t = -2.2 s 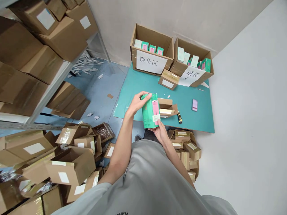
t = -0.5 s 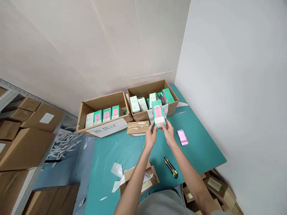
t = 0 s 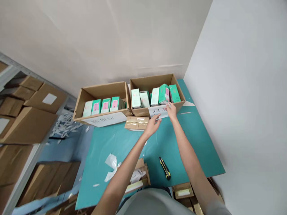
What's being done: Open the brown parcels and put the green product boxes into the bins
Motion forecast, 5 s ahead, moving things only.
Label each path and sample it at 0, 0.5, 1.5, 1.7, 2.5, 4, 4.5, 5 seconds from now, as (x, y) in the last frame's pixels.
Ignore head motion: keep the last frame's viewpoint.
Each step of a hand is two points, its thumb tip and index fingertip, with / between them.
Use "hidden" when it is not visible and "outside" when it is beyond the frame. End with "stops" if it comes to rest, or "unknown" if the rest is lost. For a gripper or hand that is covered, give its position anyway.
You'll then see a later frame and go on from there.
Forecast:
opened brown cardboard box: (137, 177) (137, 177) (137, 177) (133, 178) (138, 174) (98, 210) outside outside
white paper scraps: (111, 167) (111, 167) (114, 166) (112, 169) (143, 174) (120, 179) stops
left hand: (161, 119)/(161, 114) (108, 174)/(102, 172) (111, 170)/(113, 170) (108, 175)/(110, 174) (135, 181)/(139, 180) outside outside outside
right hand: (166, 102)/(166, 101) (145, 168)/(149, 162) (145, 177)/(154, 169) (140, 178)/(142, 172) (144, 192)/(143, 194) unknown

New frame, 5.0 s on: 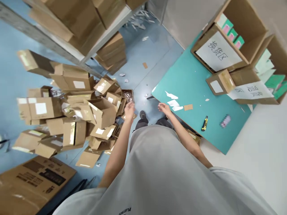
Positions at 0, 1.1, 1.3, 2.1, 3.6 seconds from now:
white paper scraps: (174, 102) (172, 103) (163, 98) (114, 82) hidden
left hand: (134, 104)/(133, 102) (170, 106)/(170, 105) (163, 103)/(164, 102) (117, 89)/(117, 86) (184, 95)/(183, 96)

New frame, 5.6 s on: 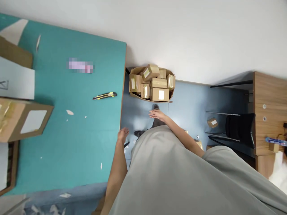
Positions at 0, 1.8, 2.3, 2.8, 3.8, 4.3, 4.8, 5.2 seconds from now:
large taped brown parcel: (160, 93) (159, 94) (124, 101) (88, 135) (91, 150) stops
medium brown parcel with wide label: (151, 72) (151, 72) (151, 72) (151, 72) (150, 71) (151, 71) (152, 70) (132, 68)
left hand: (126, 127)/(127, 126) (153, 98)/(148, 95) (107, 102)/(100, 102) (76, 118)/(67, 117) (152, 77)/(149, 73) unknown
right hand: (150, 111)/(150, 112) (169, 93)/(170, 93) (141, 85)/(139, 81) (112, 122)/(108, 116) (158, 73)/(159, 74) unknown

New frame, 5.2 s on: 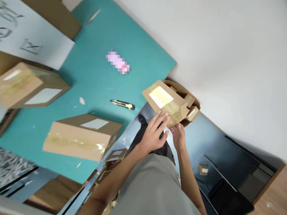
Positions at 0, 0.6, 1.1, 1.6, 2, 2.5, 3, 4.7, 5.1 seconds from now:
large taped brown parcel: (81, 137) (81, 137) (81, 137) (81, 137) (81, 137) (81, 137) (81, 137) (50, 149) (44, 154)
medium brown parcel with wide label: (165, 103) (89, 119) (82, 120) stops
small brown parcel with narrow label: (159, 94) (159, 94) (159, 94) (161, 92) (163, 92) (171, 111) (148, 134) (25, 131) outside
oblong taped brown parcel with white label: (32, 85) (32, 85) (32, 85) (32, 85) (32, 85) (32, 85) (32, 85) (32, 85) (38, 88)
left hand: (167, 131)/(170, 116) (111, 144)/(101, 133) (157, 116)/(155, 110) (162, 99)/(154, 89) (164, 96)/(158, 86) (170, 121)/(173, 106) (140, 148)/(114, 143) (53, 170)/(26, 171) (19, 169)/(21, 171)
right hand: (178, 124)/(175, 122) (102, 133)/(106, 136) (157, 123)/(157, 124) (160, 131)/(156, 132) (161, 129)/(156, 130) (176, 128)/(183, 114) (162, 137)/(165, 115) (85, 130)/(92, 112) (37, 100)/(6, 76)

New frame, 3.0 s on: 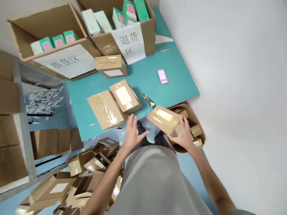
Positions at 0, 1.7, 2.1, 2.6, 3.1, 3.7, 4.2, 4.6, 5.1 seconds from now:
large taped brown parcel: (105, 110) (90, 103) (86, 104) (86, 101) (82, 99) (84, 100) (82, 79) (74, 76) (74, 76)
medium brown parcel with wide label: (125, 96) (125, 96) (125, 96) (125, 96) (125, 96) (102, 83) (78, 52) (40, 65) (40, 65)
small brown parcel with narrow label: (165, 120) (105, 83) (94, 77) (94, 77) (94, 77) (104, 75) (98, 70) (55, 61) (55, 61)
oblong taped brown parcel with white label: (111, 66) (111, 66) (113, 69) (109, 67) (99, 95) (117, 96) (116, 71) (111, 68) (117, 111)
left hand: (148, 133)/(136, 117) (86, 115)/(71, 107) (75, 102)/(70, 104) (75, 102)/(71, 104) (74, 101)/(70, 102) (80, 109)/(82, 110) (83, 87)/(82, 88) (92, 83)/(86, 74) (100, 118)/(102, 115)
right hand: (168, 134)/(181, 116) (121, 102)/(131, 94) (110, 73)/(109, 58) (109, 70)/(103, 56) (100, 100)/(88, 81) (125, 95)/(131, 91) (125, 72)/(131, 72) (117, 73)/(120, 71) (118, 111)/(124, 106)

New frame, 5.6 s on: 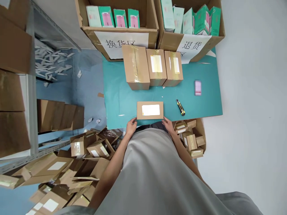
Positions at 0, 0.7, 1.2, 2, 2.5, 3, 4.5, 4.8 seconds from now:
left hand: (136, 121)/(138, 117) (137, 114)/(137, 113) (140, 122)/(139, 116) (135, 118)/(136, 118) (136, 114)/(136, 112) (135, 113)/(135, 112) (135, 117)/(135, 116) (131, 110)/(132, 111)
right hand: (162, 118)/(161, 116) (164, 112)/(162, 111) unknown

